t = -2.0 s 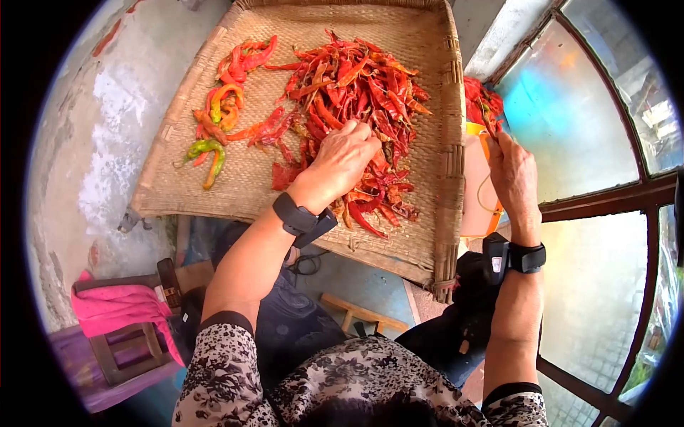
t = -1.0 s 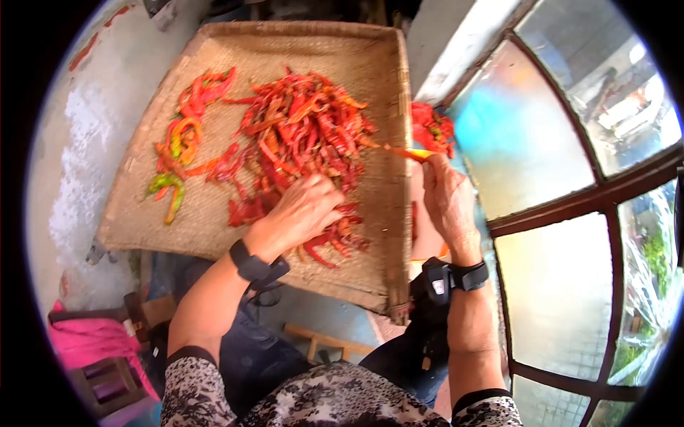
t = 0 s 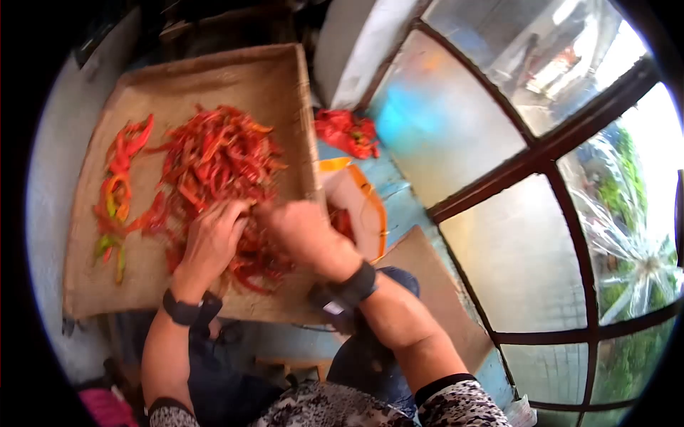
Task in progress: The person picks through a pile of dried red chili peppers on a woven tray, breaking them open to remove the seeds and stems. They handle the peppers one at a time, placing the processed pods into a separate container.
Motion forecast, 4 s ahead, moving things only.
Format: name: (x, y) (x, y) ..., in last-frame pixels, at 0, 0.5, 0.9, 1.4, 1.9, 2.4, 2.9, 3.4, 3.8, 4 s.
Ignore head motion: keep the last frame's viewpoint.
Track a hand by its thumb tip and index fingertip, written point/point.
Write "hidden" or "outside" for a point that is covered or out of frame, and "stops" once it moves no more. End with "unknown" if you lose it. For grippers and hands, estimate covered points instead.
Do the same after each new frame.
red dried chili: hidden hidden hidden hidden hidden hidden (238, 217) (253, 206) (355, 194) (365, 206)
left hand: (243, 216)/(244, 205) (236, 226)/(238, 221) (243, 222)/(242, 214) (200, 219)/(209, 211) (198, 218)/(205, 210) (239, 210)/(244, 202) (215, 193)/(222, 184) (217, 198)/(225, 187) (234, 254)/(227, 252) (238, 247)/(232, 248)
right hand: (277, 228)/(274, 218) (344, 189)/(348, 183) (257, 225)/(260, 212) (332, 176)/(340, 177) (273, 211)/(267, 198) (249, 222)/(256, 216) (360, 193)/(349, 177) (252, 225)/(255, 215) (357, 168)/(360, 152) (362, 176)/(365, 159)

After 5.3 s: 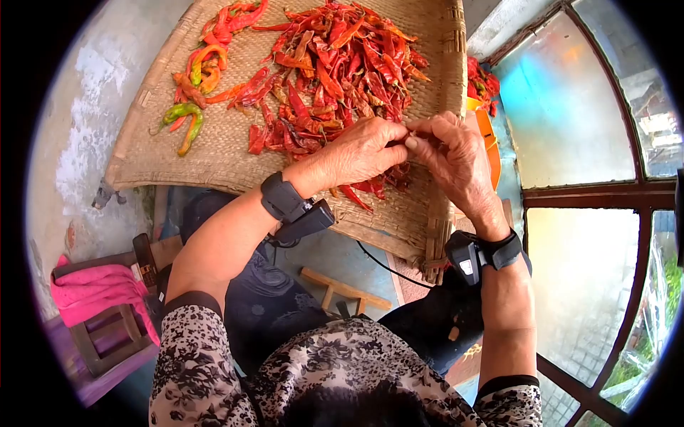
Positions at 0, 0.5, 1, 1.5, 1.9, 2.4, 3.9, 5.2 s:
small red dried chili: (407, 136) (488, 150) hidden hidden hidden hidden hidden hidden
dark red dried chili: hidden hidden (393, 132) (394, 130) (492, 125) hidden hidden hidden
left hand: (410, 149)/(409, 142) (368, 158)/(372, 147) (375, 127)/(377, 114) (377, 127)/(377, 117) (369, 135)/(369, 126) (382, 121)/(377, 111) (371, 95)/(376, 86) (392, 106)/(398, 98)
right hand: (410, 142)/(414, 122) (497, 137)/(503, 135) (396, 134)/(401, 114) (407, 131)/(411, 119) (504, 129)/(505, 123) (394, 143)/(390, 112) (392, 103)/(396, 98) (400, 123)/(403, 111)

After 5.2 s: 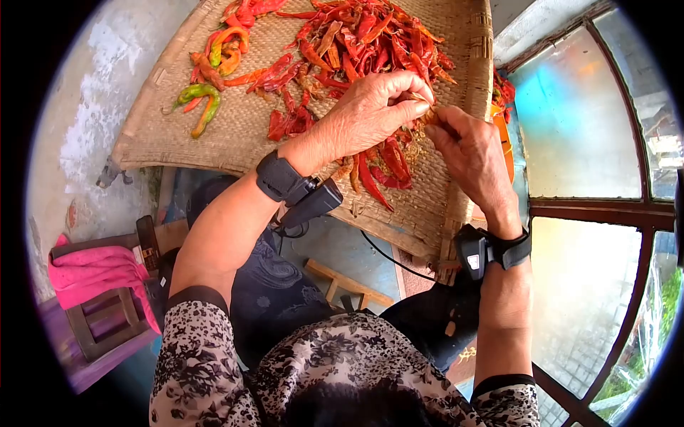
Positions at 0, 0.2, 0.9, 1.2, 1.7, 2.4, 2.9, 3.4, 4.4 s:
pale orange dried chili: (430, 112) (455, 84) hidden hidden hidden hidden hidden hidden hidden
orange-red dried chili: hidden hidden (430, 102) (486, 87) hidden hidden hidden hidden hidden
red dried chili: hidden hidden hidden hidden hidden hidden (429, 128) (511, 123) hidden
left hand: (425, 105)/(429, 99) (402, 93)/(417, 75) (417, 87)/(427, 71) (386, 109)/(399, 95) (374, 120)/(383, 110) (391, 149)/(390, 133) (415, 114)/(418, 109) (393, 149)/(397, 145) (373, 131)/(374, 129)
right hand: (429, 123)/(432, 111) (466, 97)/(466, 97) (416, 125)/(427, 113) (475, 97)/(471, 92) (488, 125)/(493, 106) (523, 115)/(526, 111) (426, 132)/(430, 113) (515, 130)/(522, 136) (508, 139)/(514, 130)

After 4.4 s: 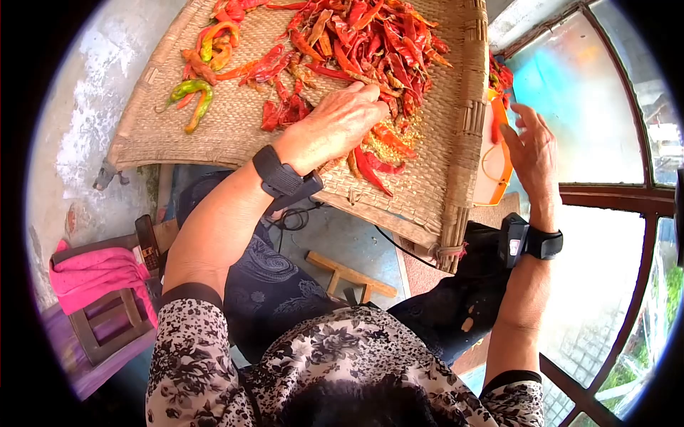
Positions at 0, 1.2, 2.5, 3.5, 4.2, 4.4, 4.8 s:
small brownish dried chili: hidden hidden hidden hidden (415, 115) (435, 99) (514, 120)
left hand: (368, 117)/(368, 115) (377, 108)/(377, 101) (373, 93)/(395, 78) (387, 112)/(402, 102) (402, 121)/(406, 111) (392, 119)/(398, 106) (381, 149)/(380, 146)
right hand: (507, 121)/(513, 112) (436, 123)/(449, 93) (433, 98)/(444, 103) (482, 81)/(481, 85) (412, 122)/(422, 118) (452, 103)/(445, 101) (521, 118)/(525, 111)

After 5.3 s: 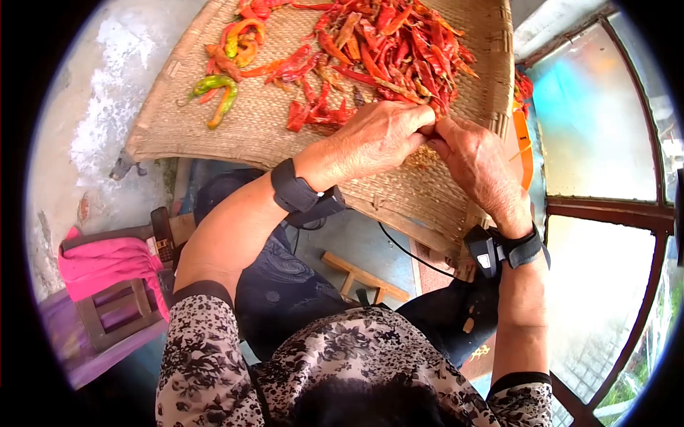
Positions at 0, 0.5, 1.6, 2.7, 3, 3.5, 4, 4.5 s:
left hand: (422, 135)/(422, 124) (327, 135)/(337, 97) (409, 83)/(404, 78) (413, 84)/(403, 79) (387, 89)/(388, 79) (427, 108)/(434, 98) (426, 97)/(434, 88) (428, 103)/(431, 95)
right hand: (433, 142)/(439, 133) (531, 135)/(536, 124) (522, 95)/(521, 95) (496, 101)/(493, 101) (540, 119)/(544, 120) (454, 119)/(453, 99) (508, 100)/(505, 99) (498, 120)/(507, 102)

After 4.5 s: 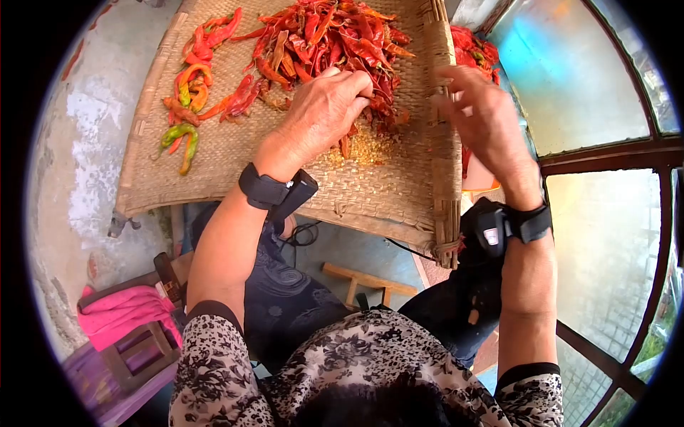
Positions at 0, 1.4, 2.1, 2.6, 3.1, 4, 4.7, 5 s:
red dried chili: hidden hidden (369, 102) (385, 91) hidden hidden hidden hidden
yellow-brown dried chili: hidden hidden hidden hidden hidden hidden (377, 96) (452, 74)
left hand: (362, 98)/(362, 89) (373, 95)/(374, 81) (363, 108)/(357, 105) (358, 97)/(357, 87) (346, 96)/(346, 89) (339, 124)/(358, 113) (375, 103)/(371, 100) (373, 102)/(371, 101)
right hand: (437, 94)/(442, 71) (389, 95)/(398, 86) (417, 103)/(423, 84) (412, 98)/(414, 93) (472, 84)/(479, 66) (487, 86)/(488, 75) (383, 98)/(392, 93) (461, 65)/(475, 73)

